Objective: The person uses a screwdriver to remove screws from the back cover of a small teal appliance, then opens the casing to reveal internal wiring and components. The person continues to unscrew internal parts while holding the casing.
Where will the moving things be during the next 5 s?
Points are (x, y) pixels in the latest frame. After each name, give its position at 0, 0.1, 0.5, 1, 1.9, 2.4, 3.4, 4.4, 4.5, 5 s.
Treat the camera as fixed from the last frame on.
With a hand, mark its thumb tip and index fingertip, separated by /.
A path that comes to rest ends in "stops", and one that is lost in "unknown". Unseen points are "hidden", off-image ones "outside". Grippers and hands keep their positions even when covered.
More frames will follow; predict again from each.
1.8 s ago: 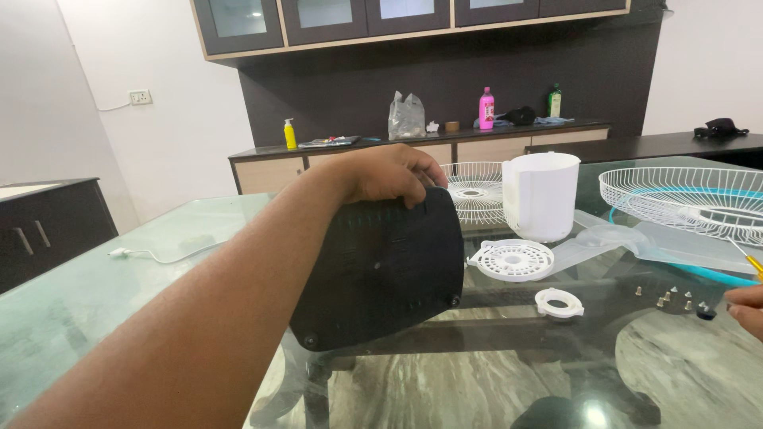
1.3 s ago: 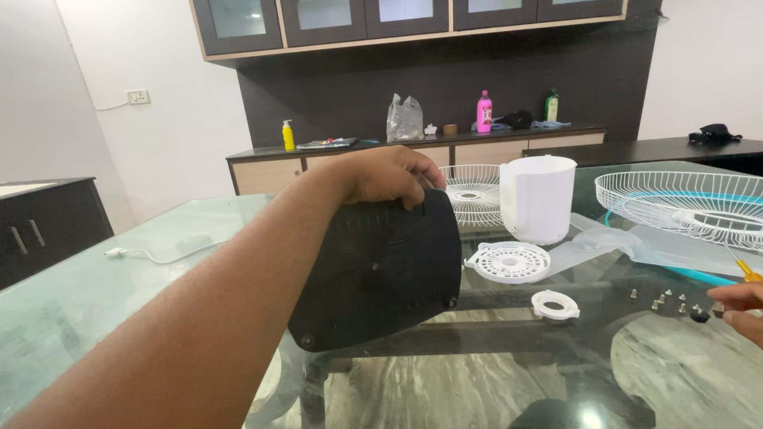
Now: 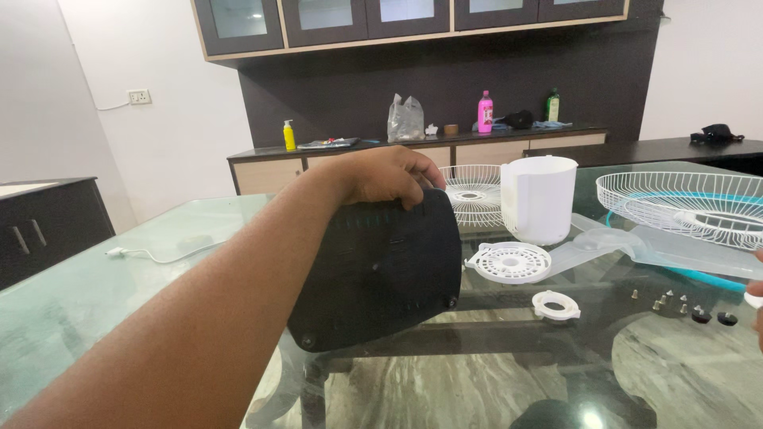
yellow screwdriver: hidden hidden (536, 316) (496, 316) (496, 324) (493, 324) stops

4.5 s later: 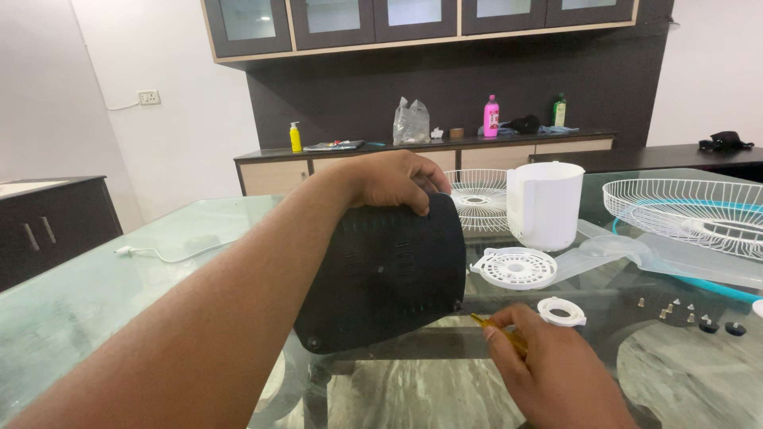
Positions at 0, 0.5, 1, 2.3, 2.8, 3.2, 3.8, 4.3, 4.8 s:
right hand: (489, 333)/(497, 332) (491, 333)/(499, 333) (498, 329)/(504, 340) (496, 340)/(502, 326) (491, 335)/(495, 315) (493, 336)/(499, 321) (500, 328)/(495, 315) (495, 345)/(505, 329) (493, 341)/(498, 323)

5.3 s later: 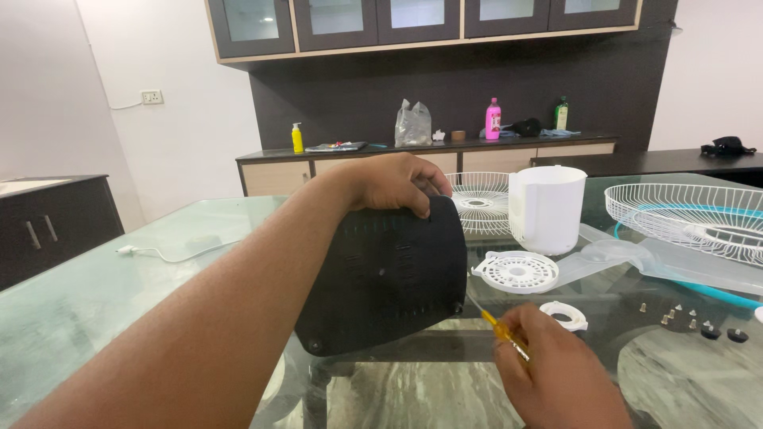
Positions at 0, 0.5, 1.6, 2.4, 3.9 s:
yellow screwdriver: (497, 325) (465, 298) (457, 301) (453, 303) (484, 331)
right hand: (501, 346)/(513, 329) (448, 310)/(482, 332) (450, 308)/(477, 330) (453, 316)/(470, 315) (493, 331)/(502, 375)

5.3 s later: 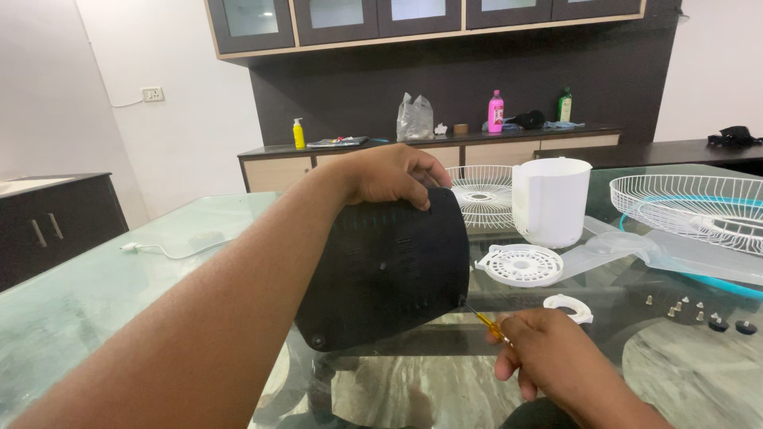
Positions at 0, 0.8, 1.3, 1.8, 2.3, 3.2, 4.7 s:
yellow screwdriver: (494, 329) (483, 317) (503, 332) (494, 326) (490, 283) (473, 280) (486, 322)
right hand: (505, 315)/(497, 343) (494, 313)/(507, 337) (485, 323)/(508, 332) (485, 334)/(499, 320) (462, 300)/(492, 311) (449, 298)/(474, 310) (493, 324)/(491, 333)

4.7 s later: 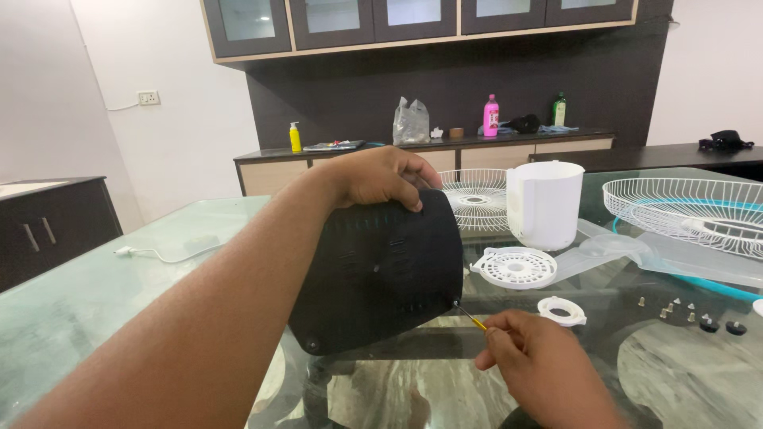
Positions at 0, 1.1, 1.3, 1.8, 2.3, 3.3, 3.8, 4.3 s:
yellow screwdriver: (482, 325) (480, 328) (481, 326) (498, 335) (490, 330) (464, 287) (476, 283) (476, 291)
right hand: (489, 327)/(487, 336) (493, 330)/(490, 352) (490, 321)/(482, 343) (477, 323)/(495, 336) (481, 328)/(497, 314) (440, 298)/(473, 313) (448, 304)/(474, 308) (459, 308)/(469, 303)

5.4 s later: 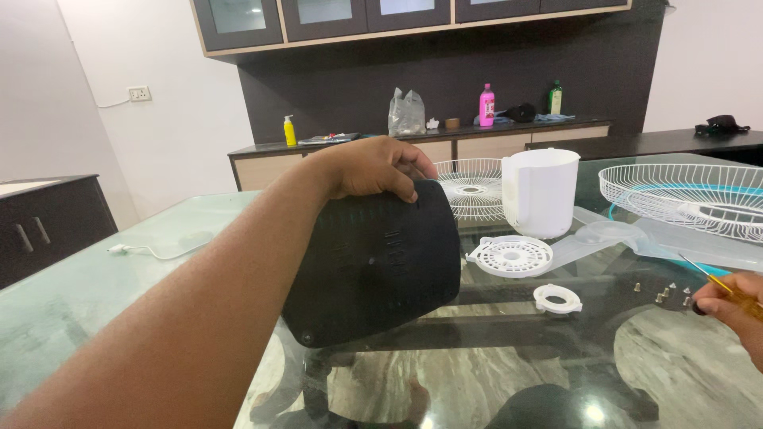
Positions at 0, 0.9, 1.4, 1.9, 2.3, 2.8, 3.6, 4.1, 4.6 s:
teal fan base with black cover: (372, 260) (365, 262) (383, 257) (404, 249) (388, 235) (387, 229) (402, 238) (403, 243) (406, 245)
yellow screwdriver: (726, 290) (680, 288) (463, 311) (372, 342) (390, 335) (381, 337) (381, 336) (380, 338) (387, 332)
black rubber foot with screw: (699, 307) (686, 316) (668, 329) stops
left hand: (410, 201)/(431, 180) (402, 202)/(416, 177) (264, 206)/(264, 205) (346, 261)/(341, 287) (327, 240)/(332, 260) (328, 242)/(341, 268) (347, 245)/(347, 263) (349, 249)/(350, 264) (353, 250)/(350, 267)
right hand: (703, 301)/(699, 298) (652, 296)/(657, 297) (477, 311)/(462, 313) (378, 352)/(378, 357) (404, 348)/(400, 338) (390, 344)/(380, 333) (389, 347)/(388, 336) (392, 340)/(389, 343) (378, 330)/(386, 344)

